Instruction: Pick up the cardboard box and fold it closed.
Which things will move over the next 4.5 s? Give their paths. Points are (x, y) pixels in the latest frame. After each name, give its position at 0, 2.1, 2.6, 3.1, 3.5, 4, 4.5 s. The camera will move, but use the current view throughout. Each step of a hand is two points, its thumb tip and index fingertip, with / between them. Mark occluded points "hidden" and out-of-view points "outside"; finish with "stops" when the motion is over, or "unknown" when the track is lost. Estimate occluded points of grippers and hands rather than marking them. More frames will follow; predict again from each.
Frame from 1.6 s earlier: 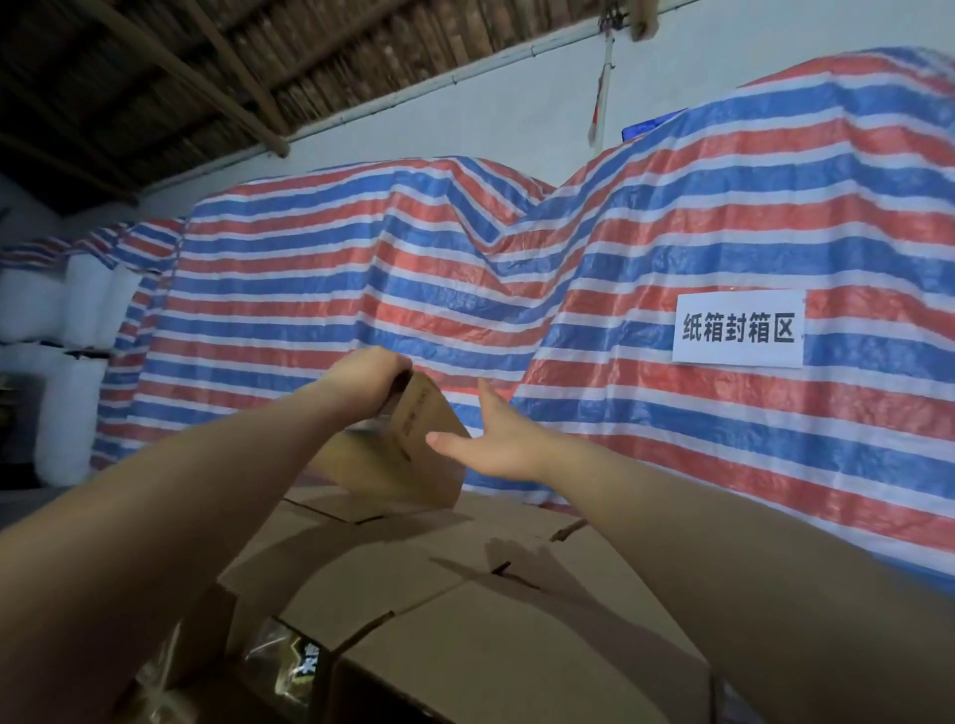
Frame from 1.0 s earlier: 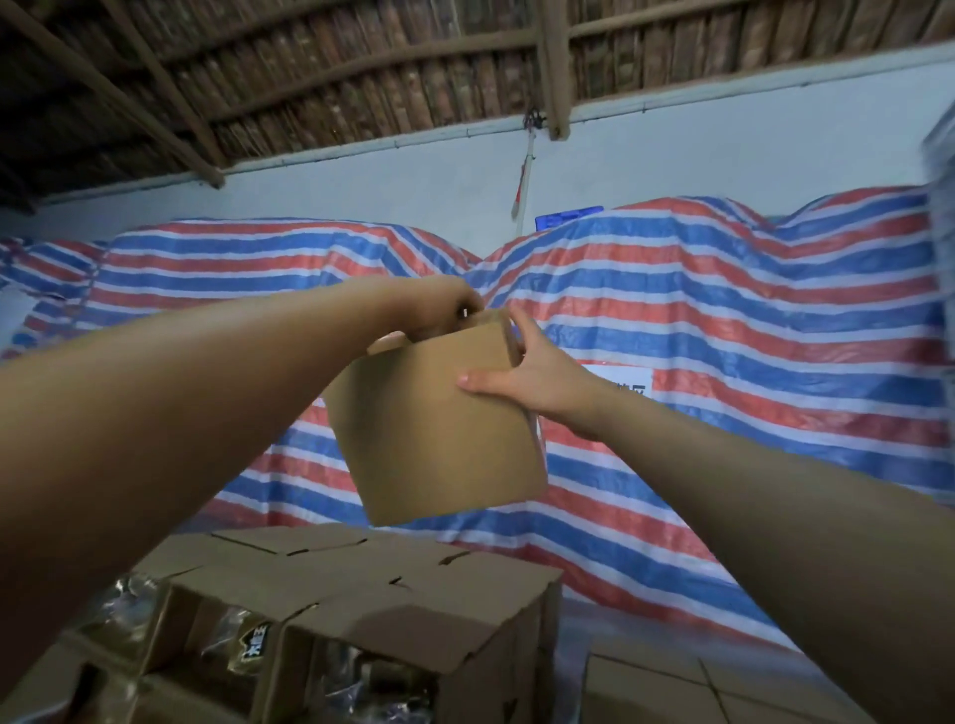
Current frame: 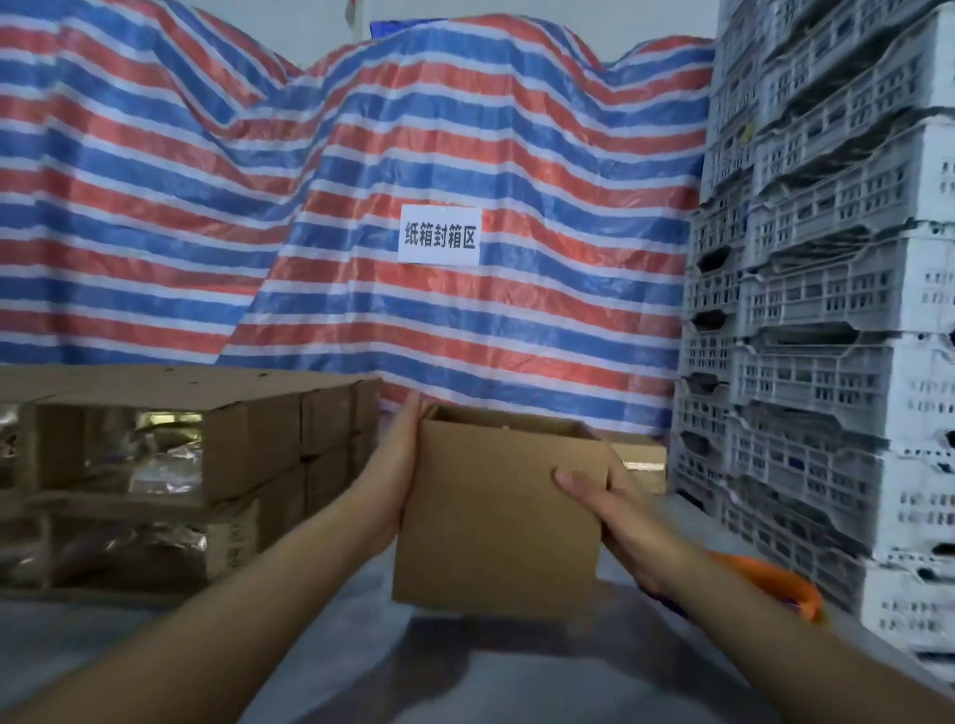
brown cardboard box: (501, 515) (517, 539) stops
left hand: (424, 384)/(462, 412) (459, 467)/(471, 458) unknown
right hand: (552, 479)/(558, 433) (610, 461)/(548, 502) unknown

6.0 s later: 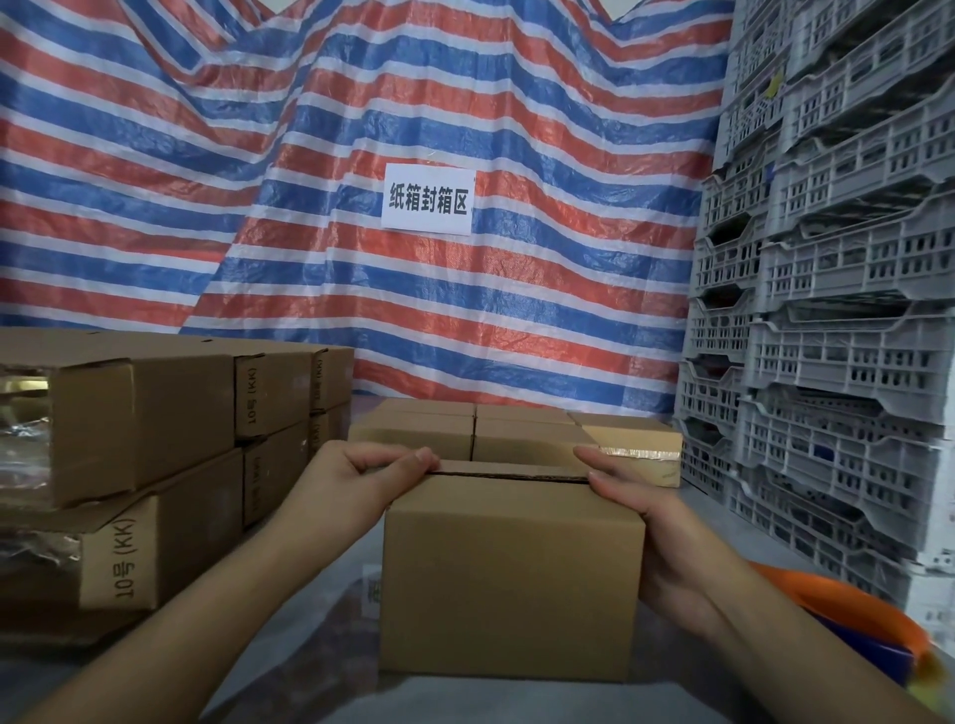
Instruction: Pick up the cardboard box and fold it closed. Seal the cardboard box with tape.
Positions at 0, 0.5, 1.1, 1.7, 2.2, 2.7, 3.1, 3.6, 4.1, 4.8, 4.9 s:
brown cardboard box: (512, 570) (511, 573) (510, 576) (508, 592) (507, 587) (513, 581) (515, 572) (514, 575) (515, 581) (522, 576) (522, 576)
orange and blue tape dispenser: (851, 627) (851, 627) (851, 627) (819, 658) (761, 615) (650, 372) (591, 399) (564, 404) (548, 407) (495, 427) (495, 428)
left hand: (429, 451)/(447, 460) (427, 449)/(444, 462) (572, 470)/(568, 450) (578, 510)/(559, 463) (580, 513)/(556, 460) (543, 458)/(556, 481) (453, 357)/(515, 426) (466, 366)/(489, 387) (426, 410)/(433, 405) (381, 471)/(378, 493) (389, 476)/(383, 498)
right hand: (583, 482)/(564, 446) (595, 467)/(558, 475) (604, 458)/(543, 467) (696, 520)/(772, 554) (703, 559)/(772, 607) (624, 289)/(621, 352) (554, 318)/(551, 375) (514, 329)/(518, 376) (497, 342)/(510, 383) (434, 386)/(437, 395) (450, 387)/(447, 397)

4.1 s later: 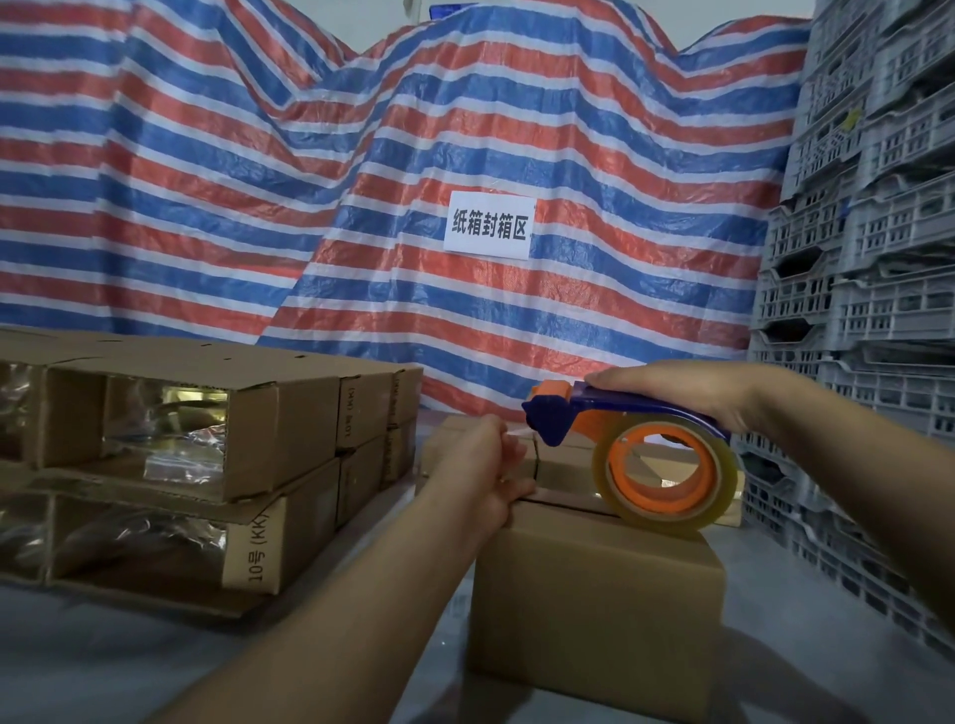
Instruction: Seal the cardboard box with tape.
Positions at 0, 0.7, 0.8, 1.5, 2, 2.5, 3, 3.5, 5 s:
brown cardboard box: (597, 605) (601, 600) (601, 600) (601, 600) (602, 594) (600, 600) (599, 597) (590, 607) (573, 613)
orange and blue tape dispenser: (645, 452) (594, 467) (594, 468) (589, 468) (595, 466) (640, 457) (733, 482) (822, 478) outside
left hand: (513, 439)/(521, 435) (468, 490)/(467, 510) (475, 496)/(471, 515) (487, 503)/(485, 549) (556, 522)/(542, 468) (544, 532)/(524, 475) (571, 519)/(543, 440) (608, 555)/(576, 483) (737, 606)/(735, 518)
right hand: (583, 382)/(589, 419) (521, 418)/(521, 426) (535, 419)/(532, 429) (536, 437)/(523, 441) (529, 435)/(526, 441) (558, 412)/(584, 439) (606, 445)/(644, 464) (670, 420)/(711, 458) (769, 523)/(818, 534)

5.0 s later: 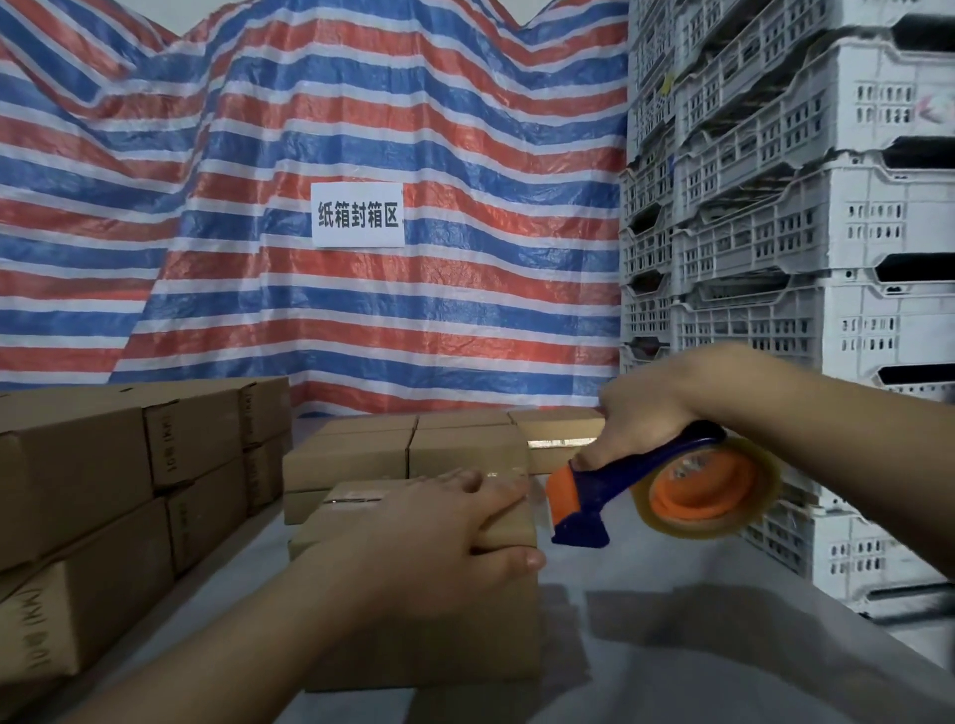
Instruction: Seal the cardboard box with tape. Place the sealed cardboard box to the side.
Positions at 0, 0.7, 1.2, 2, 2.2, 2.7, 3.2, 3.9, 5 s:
brown cardboard box: (418, 597) (421, 607) (421, 600) (429, 581) (425, 584) (422, 583) (435, 528) (618, 474) (585, 456)
orange and blue tape dispenser: (675, 482) (694, 583) (709, 617) stops
left hand: (537, 553)/(542, 469) (538, 552)/(535, 470) (543, 547)/(539, 468) (408, 401)/(393, 390) (352, 443)/(343, 432) (354, 521)/(337, 477) (361, 440)/(361, 458) (572, 438)/(565, 448) (551, 448)/(530, 425)
right hand: (572, 467)/(624, 465) (639, 535)/(710, 557) (524, 335)/(512, 360) (488, 475)/(472, 456) (489, 484)/(471, 459) (494, 456)/(475, 487) (507, 440)/(507, 430) (642, 414)/(645, 458) (613, 397)/(617, 418)

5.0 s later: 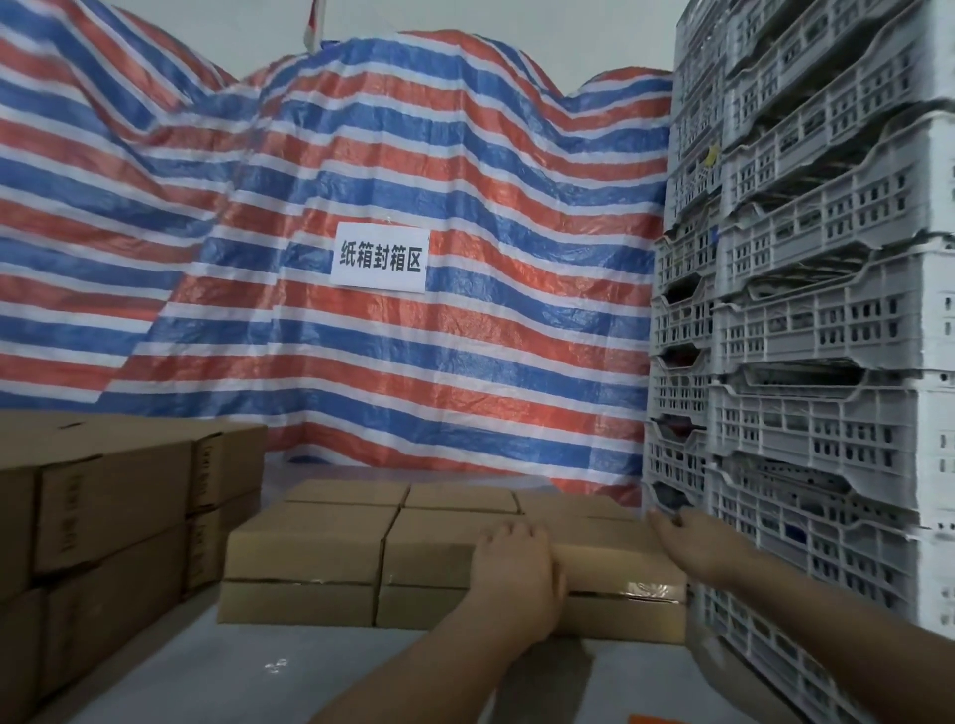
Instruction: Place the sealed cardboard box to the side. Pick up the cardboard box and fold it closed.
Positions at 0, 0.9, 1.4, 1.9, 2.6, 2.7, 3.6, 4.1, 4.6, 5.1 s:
brown cardboard box: (609, 578) (590, 633) stops
brown cardboard box: (15, 522) (15, 522) (51, 522) (38, 517) (254, 561) (307, 616) (433, 665) (432, 675) (430, 685) (426, 688)
left hand: (566, 566)/(541, 528) outside outside outside outside outside (219, 487)/(248, 551) unknown
right hand: (649, 503)/(652, 531) (26, 601)/outside outside outside (143, 428)/(125, 436) (228, 486)/(220, 494) (449, 558)/(437, 589) unknown

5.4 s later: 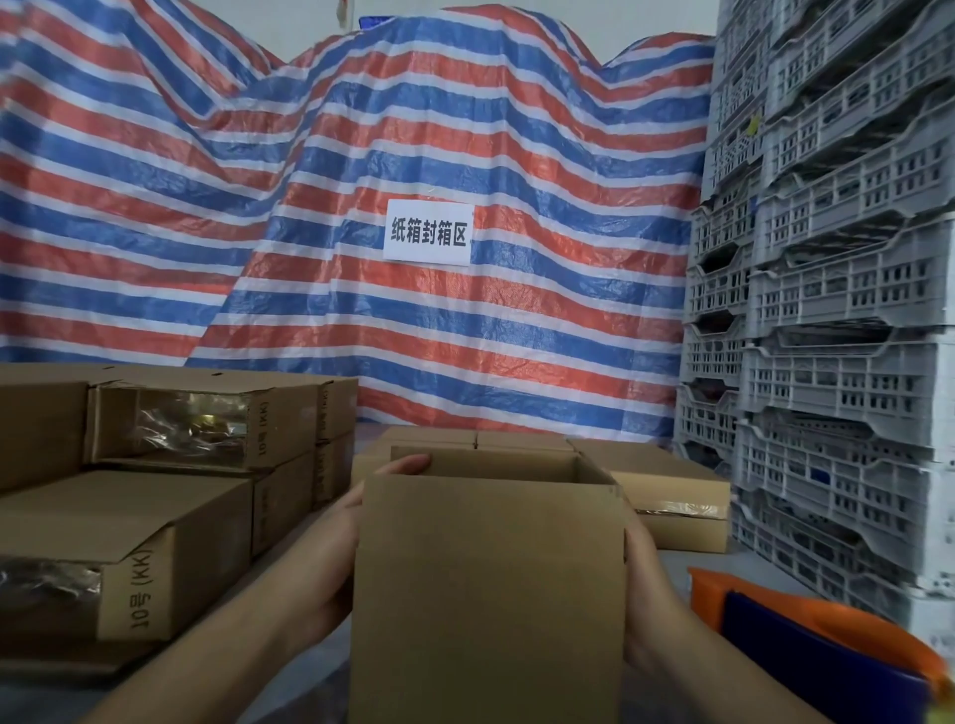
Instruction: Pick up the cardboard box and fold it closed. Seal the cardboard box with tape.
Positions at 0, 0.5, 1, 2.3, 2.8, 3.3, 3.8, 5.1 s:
brown cardboard box: (489, 594) (488, 599) (490, 602) (489, 607) (488, 617) (490, 614) (495, 637) (498, 638)
orange and blue tape dispenser: (821, 645) (821, 645) (821, 645) (821, 645) (821, 645) (821, 645) (821, 645) (765, 587)
left hand: (412, 478)/(431, 464) (419, 497)/(442, 491) (414, 471)/(443, 490) (414, 502)/(425, 468) (408, 494)/(411, 519) (409, 498)/(411, 509) (584, 570)/(554, 506) (585, 565)/(540, 506)
right hand: (591, 474)/(550, 527) (556, 508)/(542, 542) (563, 501)/(543, 528) (554, 522)/(526, 503) (541, 514)/(537, 468) (557, 511)/(535, 506) (556, 512)/(536, 510) (717, 523)/(787, 591)

